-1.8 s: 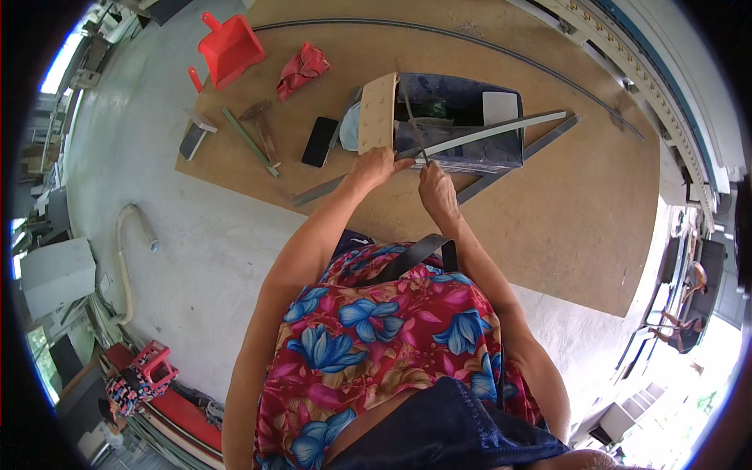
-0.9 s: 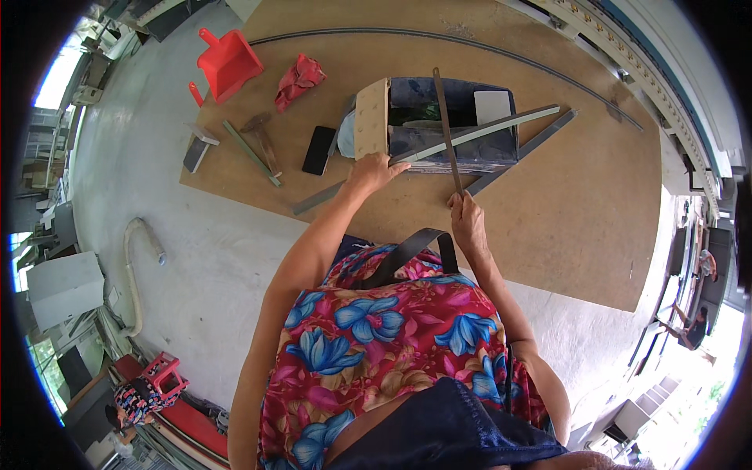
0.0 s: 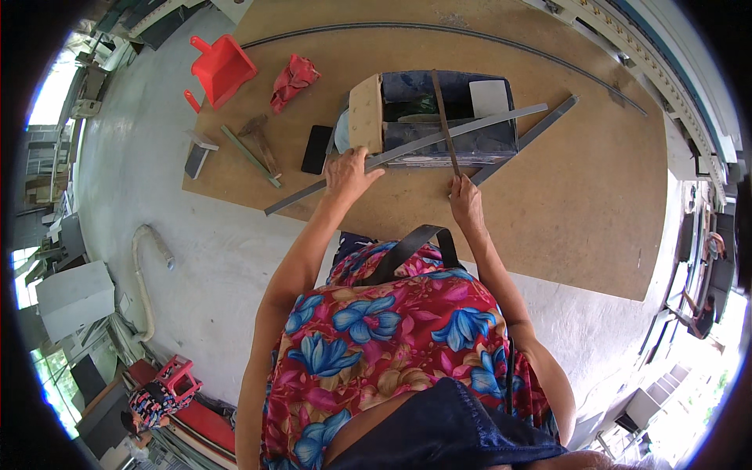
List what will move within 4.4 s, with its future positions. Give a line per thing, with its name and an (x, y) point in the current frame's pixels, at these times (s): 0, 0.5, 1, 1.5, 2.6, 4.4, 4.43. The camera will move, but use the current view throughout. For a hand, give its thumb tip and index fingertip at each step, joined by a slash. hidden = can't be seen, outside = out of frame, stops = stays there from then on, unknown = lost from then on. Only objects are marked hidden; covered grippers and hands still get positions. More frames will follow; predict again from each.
long grey metal channel strip: (404, 149) (399, 151) (395, 154) (391, 158) (387, 161) (394, 156) (394, 156)
rusty hacksaw blade: (445, 125) (441, 122) (436, 127) (425, 126) (404, 127) (409, 135) (410, 135)
left hand: (382, 172)/(364, 159) (380, 167)/(369, 157) (385, 164)/(375, 153) (392, 160)/(374, 164) (404, 161)/(372, 166) stops
right hand: (455, 178)/(455, 185) (453, 176)/(452, 183) (449, 181)/(449, 188) (441, 181)/(442, 185) (428, 179)/(432, 179) stops

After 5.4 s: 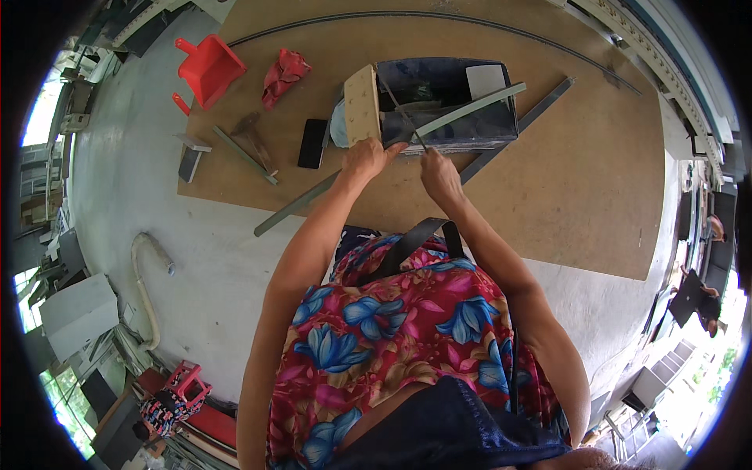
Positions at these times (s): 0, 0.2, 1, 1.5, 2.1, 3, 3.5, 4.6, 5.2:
rusty hacksaw blade: (401, 109) (408, 120) (410, 116) (414, 112) (403, 106) (409, 115) (423, 118) (410, 113) (405, 116)
right hand: (426, 160)/(427, 162) (427, 168)/(429, 170) (428, 172)/(432, 172) (437, 172)/(439, 176) (428, 159)/(433, 166) (434, 167)/(438, 170) (441, 175)/(445, 181) (434, 167)/(436, 173) (430, 167)/(435, 171)

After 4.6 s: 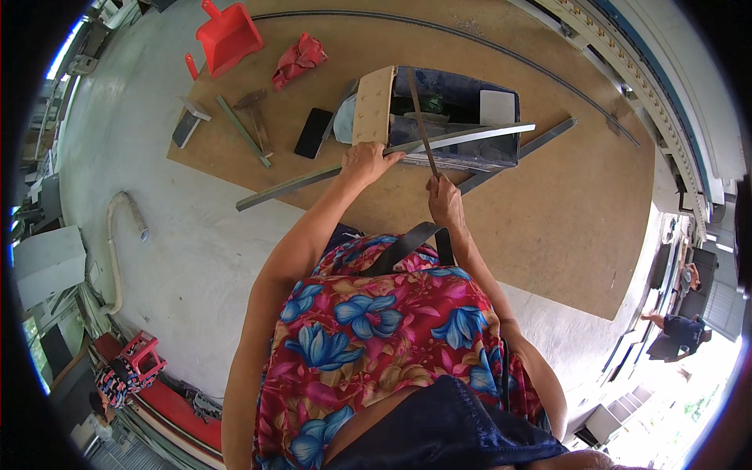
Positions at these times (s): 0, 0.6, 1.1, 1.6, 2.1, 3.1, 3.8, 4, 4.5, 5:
rusty hacksaw blade: (421, 122) (415, 124) (417, 129) (407, 103) (413, 120) (420, 127) (419, 128) (409, 107) (412, 107) (431, 127)
right hand: (433, 179)/(433, 185) (429, 178)/(432, 183) (430, 178)/(432, 183) (423, 161)/(426, 162) (423, 170)/(428, 173) (431, 179)/(434, 181) (428, 181)/(431, 186) (425, 167)/(427, 168) (422, 166)/(424, 166) (439, 190)/(442, 192)

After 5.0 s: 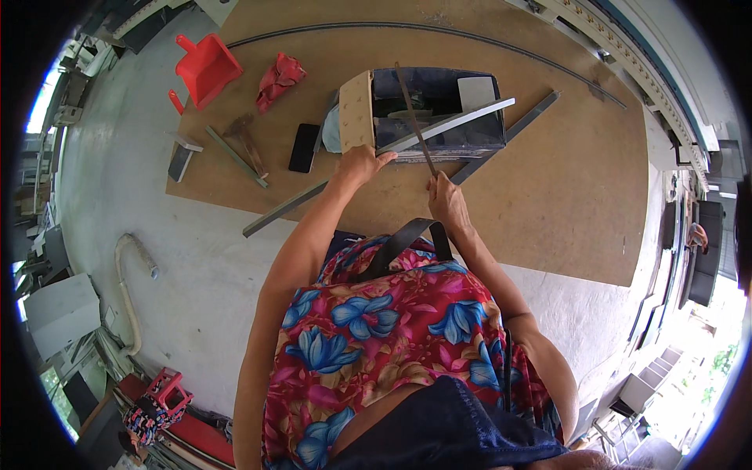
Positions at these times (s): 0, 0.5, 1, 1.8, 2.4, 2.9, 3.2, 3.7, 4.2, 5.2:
rusty hacksaw blade: (414, 121) (401, 122) (390, 105) (394, 113) (408, 135) (401, 128) (399, 126) (407, 135) (412, 135) (399, 122)
right hand: (432, 181)/(435, 182) (420, 175)/(424, 175) (410, 154)/(414, 157) (414, 165)/(416, 166) (424, 183)/(428, 188) (424, 179)/(425, 181) (417, 175)/(421, 178) (421, 185)/(424, 186) (432, 195)/(435, 198) (417, 169)/(421, 174)

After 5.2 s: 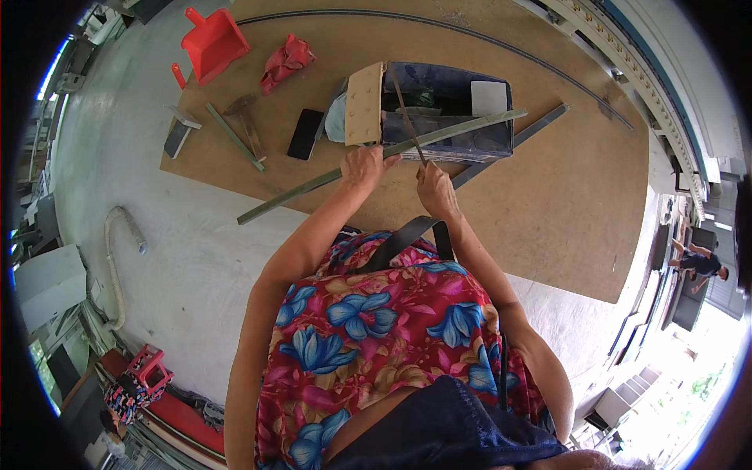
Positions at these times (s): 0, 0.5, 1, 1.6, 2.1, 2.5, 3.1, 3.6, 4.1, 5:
rusty hacksaw blade: (408, 120) (407, 121) (405, 119) (410, 125) (412, 120) (410, 119) (405, 117) (417, 144) (417, 109) (399, 111)
right hand: (421, 170)/(424, 174) (421, 167)/(423, 172) (424, 176)/(424, 176) (423, 179)/(423, 179) (425, 178)/(425, 180) (425, 180)/(426, 182) (419, 172)/(420, 171) (429, 198)/(430, 201) (432, 172)/(433, 171) (420, 167)/(421, 170)

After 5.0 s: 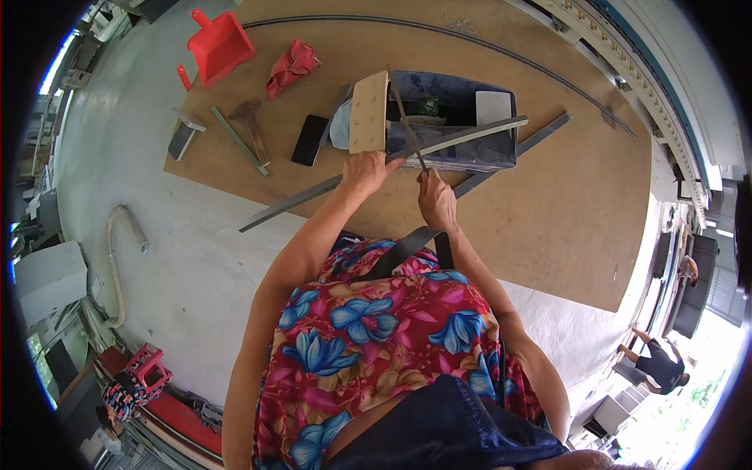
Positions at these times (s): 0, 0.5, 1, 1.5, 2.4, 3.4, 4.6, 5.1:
rusty hacksaw blade: (404, 120) (409, 131) (401, 109) (410, 128) (418, 149) (405, 123) (406, 117) (410, 126)
right hand: (423, 177)/(425, 180) (424, 185)/(426, 186) (419, 169)/(421, 170) (422, 184)/(425, 181) (433, 203)/(436, 205) (421, 177)/(425, 183) stops

